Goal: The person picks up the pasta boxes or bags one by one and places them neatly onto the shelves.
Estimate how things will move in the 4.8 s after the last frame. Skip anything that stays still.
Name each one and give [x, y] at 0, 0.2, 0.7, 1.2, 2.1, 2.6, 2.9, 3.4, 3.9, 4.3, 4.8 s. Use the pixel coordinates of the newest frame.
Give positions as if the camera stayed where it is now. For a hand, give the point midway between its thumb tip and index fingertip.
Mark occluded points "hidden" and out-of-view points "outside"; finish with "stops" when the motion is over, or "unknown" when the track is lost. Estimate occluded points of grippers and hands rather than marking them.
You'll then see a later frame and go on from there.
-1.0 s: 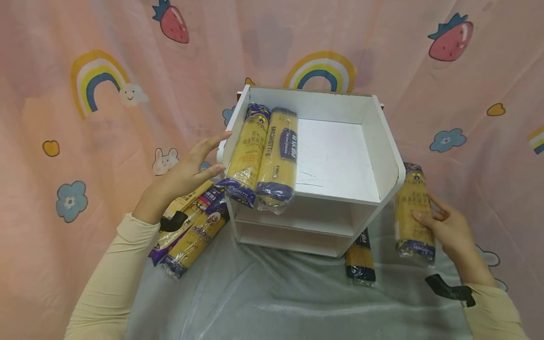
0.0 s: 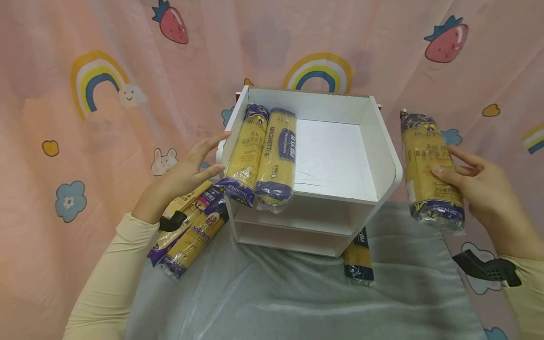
clear spaghetti bag with purple patterned ends: [430, 171] [432, 165] [432, 150] [418, 142] [371, 138] [345, 146] [332, 154] [319, 164] [315, 168] stops
right hand: [443, 157] [446, 151] [447, 133] [432, 124] [386, 119] [360, 129] [348, 137] [335, 150] [330, 152] [323, 153] [321, 156]

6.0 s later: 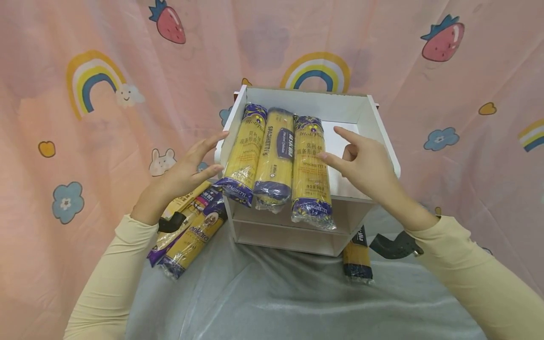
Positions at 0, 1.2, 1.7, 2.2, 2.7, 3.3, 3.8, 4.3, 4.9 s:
right hand: [333, 141] [419, 132] [416, 155] [412, 171] [403, 189] [386, 209] [378, 221] [370, 230] [362, 233]

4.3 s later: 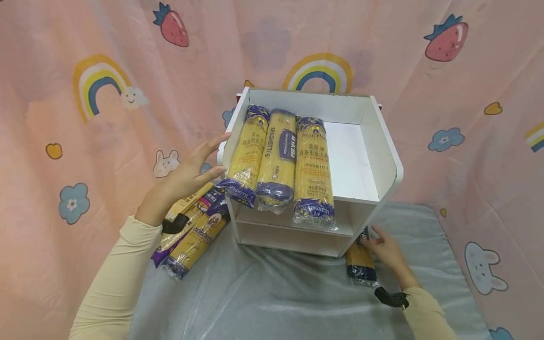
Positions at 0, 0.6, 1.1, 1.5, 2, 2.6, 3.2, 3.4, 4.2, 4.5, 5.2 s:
La Sicilia spaghetti bag with dark navy ends: [360, 253] [360, 252] [361, 249] [361, 248] [366, 244] [384, 232] [412, 201] [419, 191] [430, 164] [436, 155] [424, 140]
right hand: [374, 231] [365, 234] [367, 235] [368, 234] [374, 232] [395, 226] [425, 199] [430, 189] [446, 160] [452, 149] [440, 130]

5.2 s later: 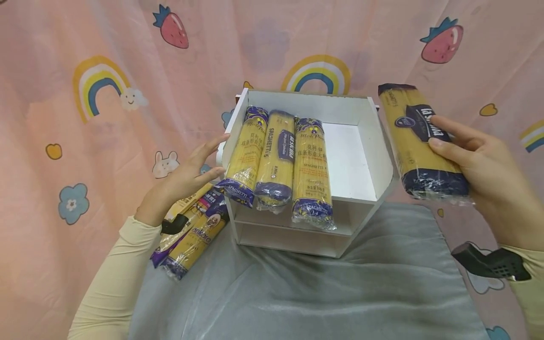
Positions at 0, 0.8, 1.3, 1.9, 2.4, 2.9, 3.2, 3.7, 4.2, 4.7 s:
La Sicilia spaghetti bag with dark navy ends: [419, 140] [381, 156] [365, 172] [352, 188] [350, 189] [351, 189] [350, 189] [350, 187] [346, 163] [346, 161]
right hand: [436, 130] [399, 147] [382, 165] [367, 180] [366, 184] [371, 199] [374, 218] [368, 223] [390, 185] [376, 190]

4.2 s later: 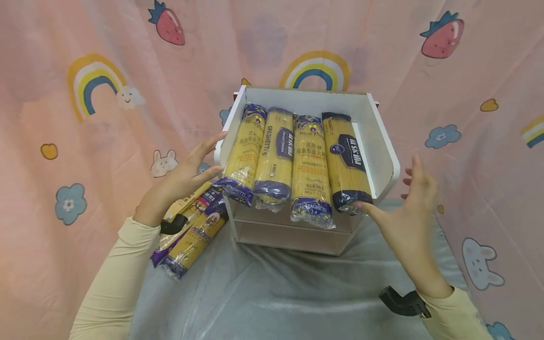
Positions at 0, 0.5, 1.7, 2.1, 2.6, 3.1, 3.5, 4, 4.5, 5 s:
pale yellow pasta bag marked 100%: [183, 203] [183, 203] [183, 203] [183, 203] [183, 203] [183, 203] [174, 204] [173, 204] [172, 202] [171, 196]
left hand: [233, 150] [233, 150] [225, 151] [204, 166] [184, 186] [177, 203] [178, 211] [178, 208] [177, 206] [176, 198]
right hand: [390, 183] [376, 188] [322, 191] [360, 173] [393, 160] [389, 165] stops

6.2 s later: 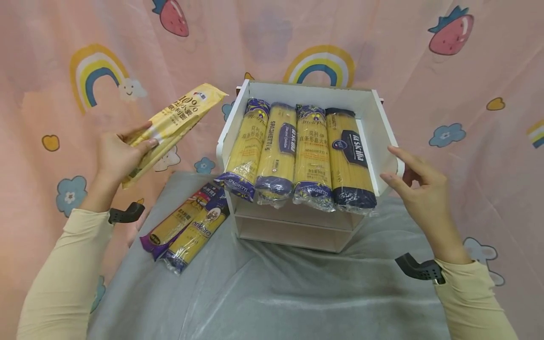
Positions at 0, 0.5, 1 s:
pale yellow pasta bag marked 100%: [169, 128] [185, 97] [238, 103]
left hand: [164, 133] [177, 101] [223, 102]

